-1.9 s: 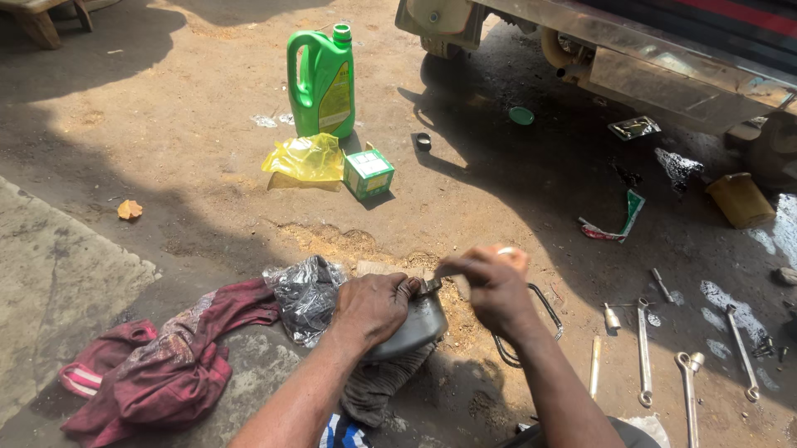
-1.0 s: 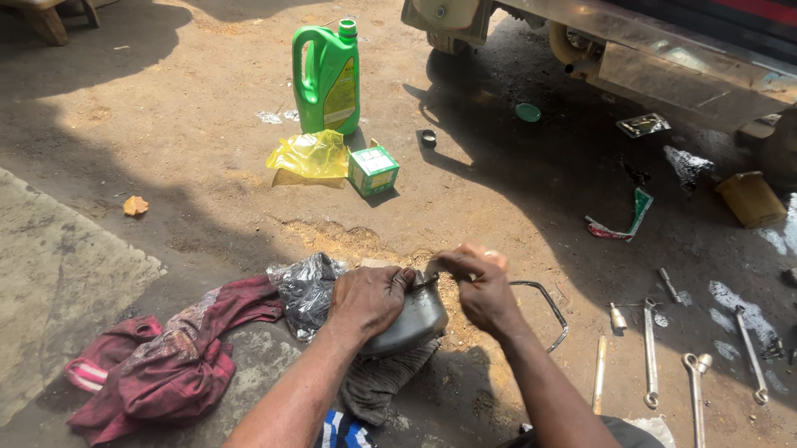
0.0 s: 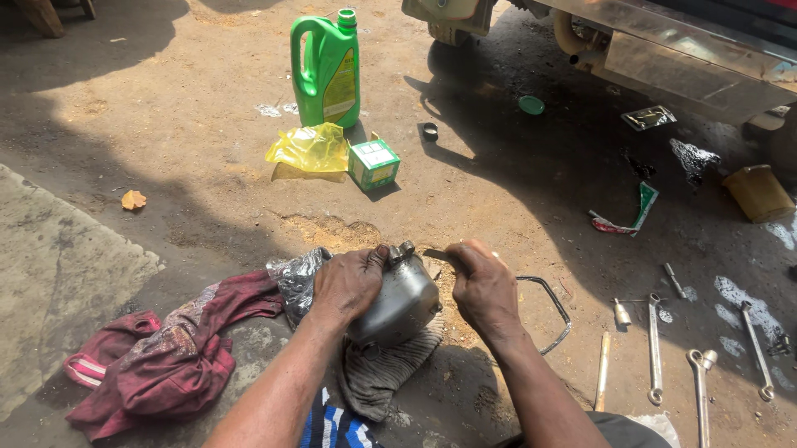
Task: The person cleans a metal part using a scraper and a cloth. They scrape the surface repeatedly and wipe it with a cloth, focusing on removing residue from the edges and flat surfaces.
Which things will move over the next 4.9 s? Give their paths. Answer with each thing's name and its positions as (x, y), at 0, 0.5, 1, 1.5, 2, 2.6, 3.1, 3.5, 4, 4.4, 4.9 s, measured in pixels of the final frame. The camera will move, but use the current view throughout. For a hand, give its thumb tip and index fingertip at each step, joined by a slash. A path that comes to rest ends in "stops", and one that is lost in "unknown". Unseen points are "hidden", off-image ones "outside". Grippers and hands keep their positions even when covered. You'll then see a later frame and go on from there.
grey metal valve cover: (394, 302) (392, 303) (366, 355) (374, 358) (357, 345) (360, 336) (363, 334) (360, 340) (364, 339) (345, 343) (337, 337)
flat steel scraper blade: (453, 259) (445, 250) (434, 306) (450, 308) (426, 328) (423, 333) (416, 333) (417, 341) (435, 343) (420, 346) (419, 345)
left hand: (386, 247)/(384, 266) (388, 244)/(378, 275) (390, 274)/(375, 284) (411, 391)/(386, 300) (369, 366)/(372, 281) (371, 369)/(374, 288) (375, 368)/(375, 287) (375, 372)/(375, 291) (378, 372)/(377, 290) (338, 375)/(374, 298) (327, 383)/(366, 296)
right hand: (449, 258)/(442, 257) (438, 247)/(436, 247) (422, 286)/(411, 328) (430, 310)/(455, 305) (419, 322)/(422, 316) (408, 320)/(412, 323) (404, 324)/(408, 324) (401, 335)/(408, 343) (409, 321)/(414, 326) (407, 331)/(405, 328) (402, 341)/(389, 335)

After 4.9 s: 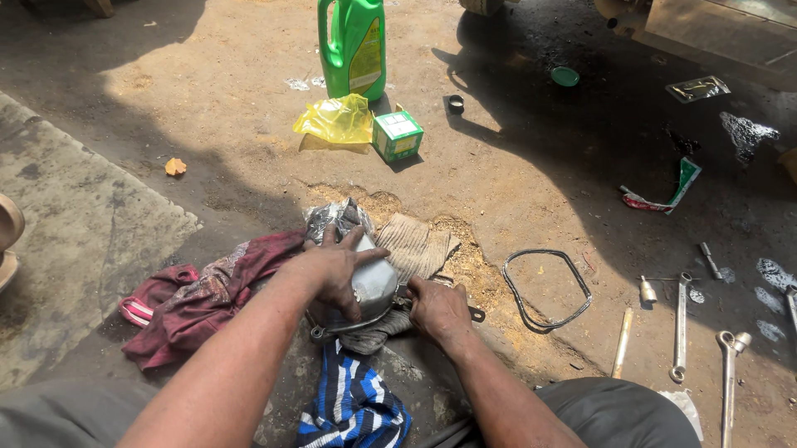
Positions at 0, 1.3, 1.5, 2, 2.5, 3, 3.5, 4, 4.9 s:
right hand: (421, 298)/(410, 292) (407, 302)/(406, 298) (411, 289)/(415, 291) (404, 295)/(410, 294) (399, 298)/(405, 300) (413, 294)/(409, 285) (419, 293)/(410, 282) (407, 300)/(409, 294) (403, 291)/(410, 290)

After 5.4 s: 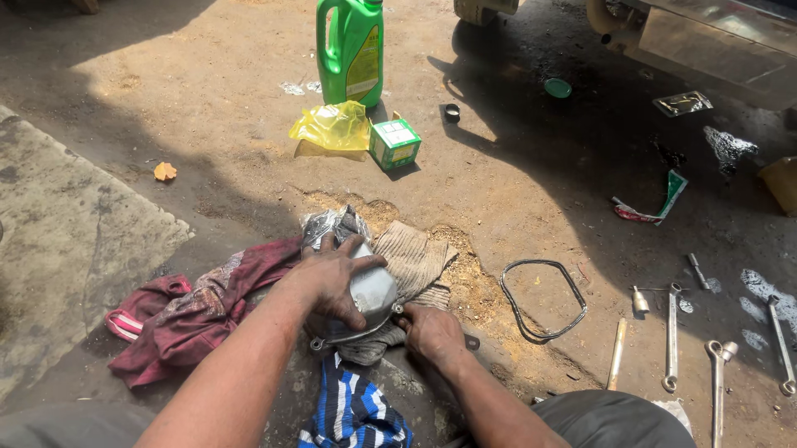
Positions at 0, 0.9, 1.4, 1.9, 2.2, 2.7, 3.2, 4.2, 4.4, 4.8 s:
flat steel scraper blade: (436, 329) (428, 328) (430, 325) (438, 334) (440, 330) (437, 329) (447, 326) (425, 313) stops
right hand: (402, 321)/(403, 316) (407, 314)/(410, 309) (406, 311)/(412, 307) (417, 312)/(415, 325) (418, 318)/(412, 312) (417, 318)/(404, 307) (420, 317)/(412, 316) (402, 323)/(400, 314) stops

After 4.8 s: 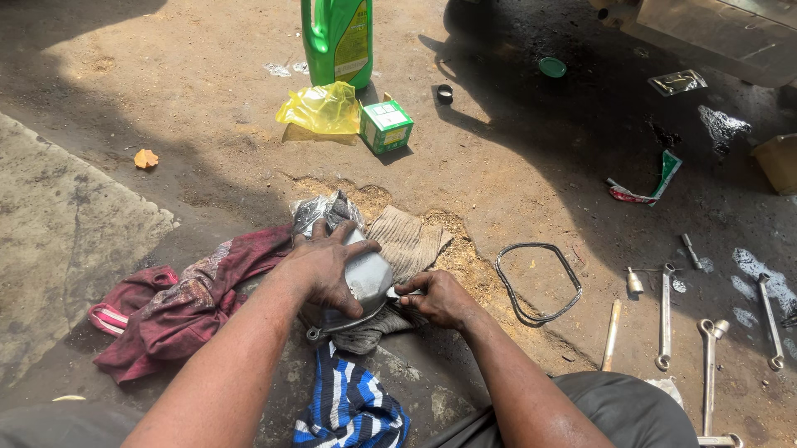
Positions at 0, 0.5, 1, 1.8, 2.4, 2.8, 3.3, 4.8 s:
flat steel scraper blade: (416, 294) (428, 286) (417, 314) (402, 331) (410, 327) (405, 312) (414, 321) (416, 325)
right hand: (398, 304)/(395, 294) (419, 286)/(412, 288) (396, 295)/(403, 302) (393, 298)/(396, 307) (392, 292)/(398, 306) (393, 293)/(393, 297) (393, 286)/(397, 298) (396, 293)/(399, 299)

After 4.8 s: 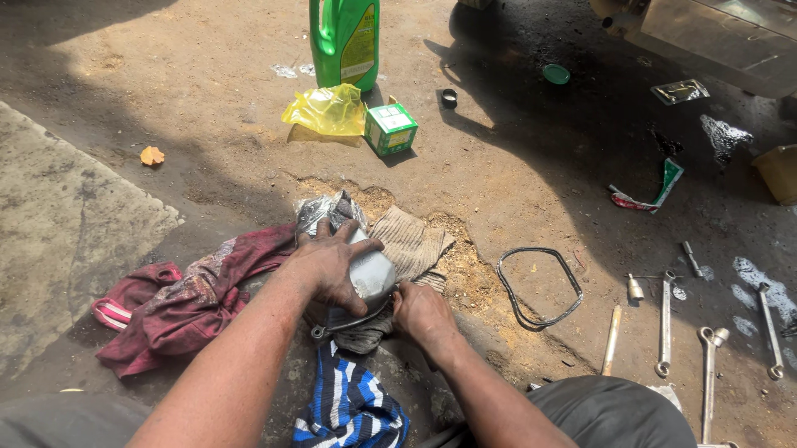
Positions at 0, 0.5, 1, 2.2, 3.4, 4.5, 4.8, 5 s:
grey metal valve cover: (360, 280) (359, 276) (372, 248) (392, 261) (385, 265) (392, 268) (402, 272) (395, 272)
flat steel scraper blade: (416, 326) (427, 325) (433, 281) (390, 280) (409, 238) (469, 227) (471, 186) (451, 216)
left hand: (352, 320)/(377, 245) (354, 316)/(377, 240) (373, 268)/(362, 184) (349, 209)/(372, 241) (350, 208)/(363, 241) (345, 201)/(359, 229) (371, 203)/(380, 233) (368, 199)/(378, 232)
right hand: (397, 294)/(399, 300) (388, 312)/(397, 322) (411, 245)/(410, 254) (388, 249)/(392, 232) (397, 231)/(392, 220) (467, 217)/(457, 175) (436, 202)/(425, 205) (417, 221)/(408, 219)

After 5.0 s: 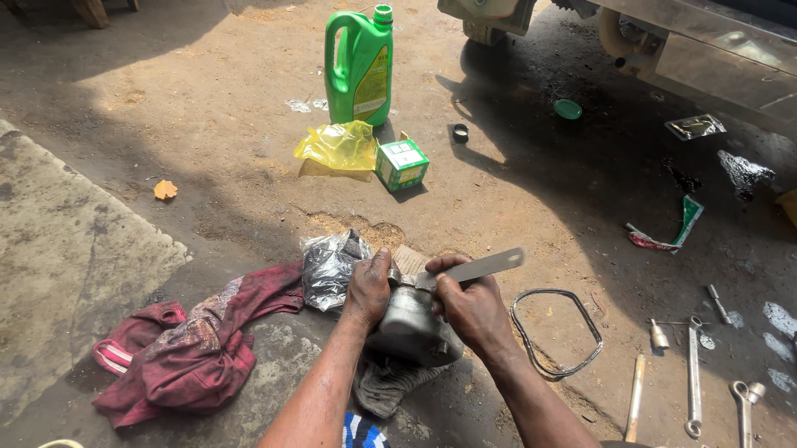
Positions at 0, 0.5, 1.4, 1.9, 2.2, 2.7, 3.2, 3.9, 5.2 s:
flat steel scraper blade: (471, 270) (468, 281) (469, 284) (464, 285) (450, 286) (458, 285) (463, 291) (468, 288) (501, 273)
left hand: (384, 247)/(394, 281) (388, 254)/(399, 293) (390, 254)/(404, 291) (387, 256)/(400, 288) (389, 256)/(401, 290) (389, 257)/(398, 293) (389, 259)/(401, 293) (389, 261)/(400, 295) (413, 250)/(402, 299)
right hand: (436, 275)/(425, 271) (430, 276)/(428, 273) (438, 270)/(432, 269) (428, 274)/(427, 273) (424, 280)/(422, 277) (427, 279)/(424, 276) (431, 277)/(429, 278) (432, 281)/(430, 281) (468, 284)/(465, 282)

